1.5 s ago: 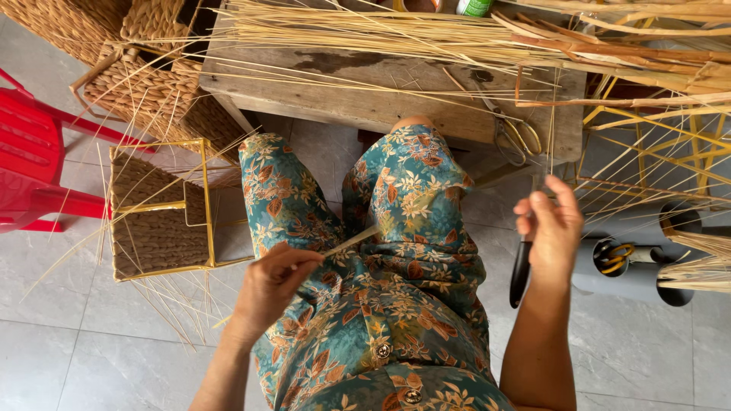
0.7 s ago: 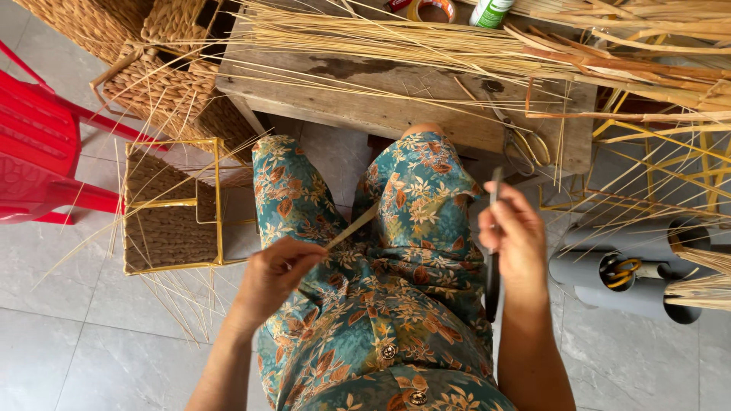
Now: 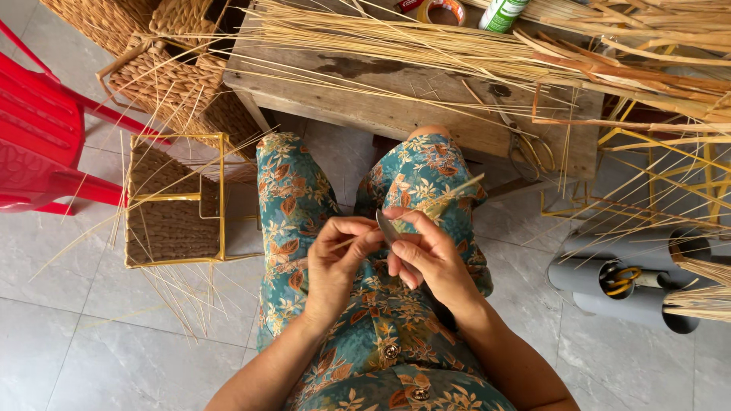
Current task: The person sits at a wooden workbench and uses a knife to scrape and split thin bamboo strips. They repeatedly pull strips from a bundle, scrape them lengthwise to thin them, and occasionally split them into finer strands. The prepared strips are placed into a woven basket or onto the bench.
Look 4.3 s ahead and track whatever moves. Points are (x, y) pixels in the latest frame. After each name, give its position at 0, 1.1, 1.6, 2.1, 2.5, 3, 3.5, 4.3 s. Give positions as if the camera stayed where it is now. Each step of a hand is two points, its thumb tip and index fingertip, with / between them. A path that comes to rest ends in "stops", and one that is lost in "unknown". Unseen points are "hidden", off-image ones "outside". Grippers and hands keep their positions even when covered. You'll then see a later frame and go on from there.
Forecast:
black-handled knife: (411, 263) (493, 236) (463, 234) (452, 235) (448, 226) (435, 224) (430, 226) (438, 214)
thin bamboo strip: (372, 233) (346, 212) (113, 201) (121, 211) hidden hidden hidden hidden
left hand: (367, 234)/(364, 230) (324, 220)/(321, 221) (102, 192)/(106, 182) (115, 217)/(126, 207) (148, 193)/(141, 178) (311, 99)/(312, 85) (403, 53)/(411, 44) (369, 65)/(367, 71)
right hand: (397, 243)/(386, 215) (503, 195)/(504, 173) (463, 193)/(456, 178) (447, 197)/(438, 183) (442, 188)/(431, 177) (429, 192)/(415, 185) (418, 199)/(403, 194) (430, 189)/(415, 172)

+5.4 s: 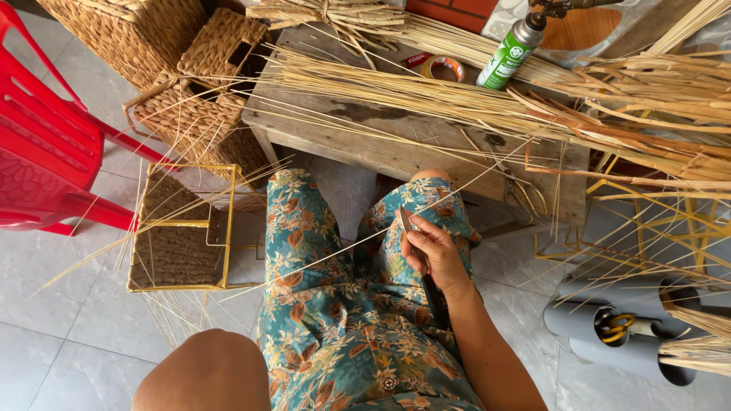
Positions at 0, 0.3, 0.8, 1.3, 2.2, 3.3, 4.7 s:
black-handled knife: (424, 268) (425, 270) (425, 265) (418, 264) (563, 278) (558, 276) (499, 287)
thin bamboo strip: (371, 236) (371, 238) (382, 229) (388, 241) (283, 264) (325, 278) (342, 255)
left hand: (359, 312)/(360, 267) (355, 311)/(353, 269) (352, 280)/(351, 243) (382, 250)/(385, 243) (277, 279)/(288, 263) (306, 289)/(317, 279) (332, 270)/(344, 260)
right hand: (413, 231)/(399, 214) (413, 231)/(400, 214) (414, 229)/(402, 215) (408, 242)/(402, 225) (570, 238)/(577, 219) (579, 234)/(588, 221) (500, 251)/(497, 225)

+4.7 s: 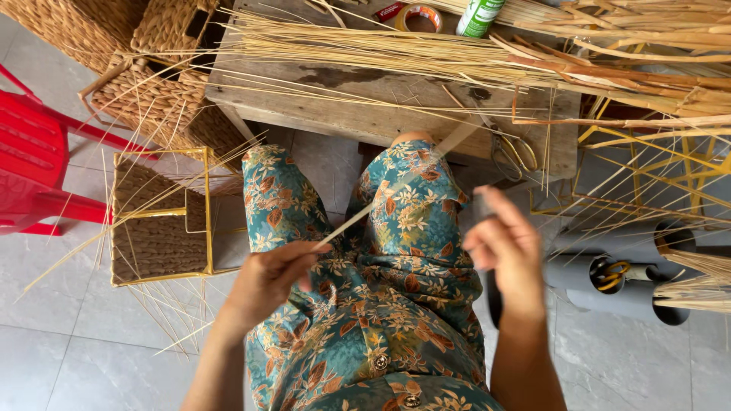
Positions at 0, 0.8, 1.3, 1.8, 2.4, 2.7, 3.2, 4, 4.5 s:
black-handled knife: (489, 260) (530, 248) (432, 280) (414, 287) (434, 263) (446, 253) (523, 248) (434, 262) (523, 245)
thin bamboo strip: (323, 243) (325, 266) (387, 244) (379, 239) (388, 243) (365, 253) (311, 278) (359, 257) (307, 274)
left hand: (314, 259)/(326, 248) (304, 281)/(317, 269) (338, 269)/(352, 261) (337, 269)/(351, 264) (332, 277)/(346, 272) (324, 279)/(339, 274) (284, 292)/(300, 283) (324, 278)/(338, 272) (283, 287)/(297, 281)
right hand: (488, 224)/(484, 197) (541, 207)/(541, 194) (423, 257)/(412, 223) (399, 269)/(385, 233) (419, 241)/(413, 221) (435, 230)/(429, 215) (537, 209)/(537, 197) (419, 244)/(409, 227) (535, 205)/(533, 194)

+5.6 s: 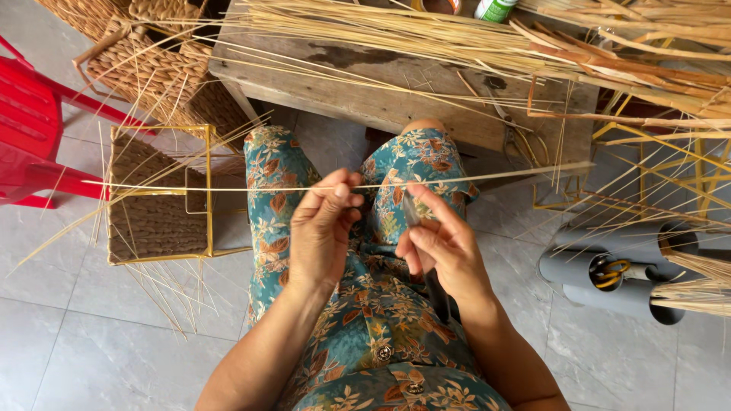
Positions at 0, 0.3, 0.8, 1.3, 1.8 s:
black-handled knife: (426, 258) (443, 240) (453, 245) (460, 231) (563, 235)
thin bamboo strip: (348, 187) (426, 190) (392, 217) (386, 219) (298, 229)
left hand: (339, 190)/(343, 176) (377, 223)/(383, 203) (377, 228)/(382, 214) (354, 242)/(360, 228) (282, 246)/(292, 232)
right hand: (418, 231)/(415, 189) (442, 209)/(435, 180) (444, 218)/(438, 188) (455, 203)/(455, 183) (573, 195)/(580, 178)

